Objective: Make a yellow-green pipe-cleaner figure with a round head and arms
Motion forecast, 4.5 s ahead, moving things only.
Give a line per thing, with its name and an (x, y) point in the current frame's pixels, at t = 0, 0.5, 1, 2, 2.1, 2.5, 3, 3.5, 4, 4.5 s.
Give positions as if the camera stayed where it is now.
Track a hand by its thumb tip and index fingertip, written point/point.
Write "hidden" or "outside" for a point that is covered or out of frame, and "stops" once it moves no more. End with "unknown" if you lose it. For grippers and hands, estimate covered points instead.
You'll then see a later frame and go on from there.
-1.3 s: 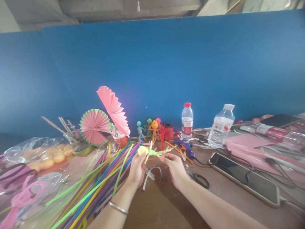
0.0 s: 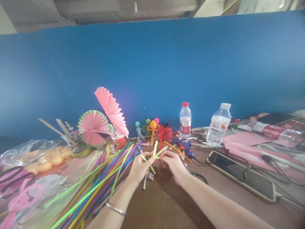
yellow-green pipe-cleaner figure: (153, 158) (154, 161) (155, 160) (153, 159) (153, 159) (151, 163) (151, 157) (153, 160) (157, 163) (157, 163)
left hand: (155, 158)/(155, 159) (156, 162)/(154, 163) (156, 162)/(154, 163) (154, 158)/(154, 160) (154, 158)/(153, 160) (154, 157)/(154, 161) (152, 158)/(154, 157) (153, 162)/(156, 162) stops
right hand: (160, 158)/(161, 159) (162, 157)/(163, 150) (162, 155)/(162, 146) (162, 156)/(161, 150) (162, 156)/(161, 151) (162, 156)/(163, 159) (162, 154)/(162, 147) (164, 153)/(164, 154) (163, 153)/(163, 156) (163, 162)/(163, 156)

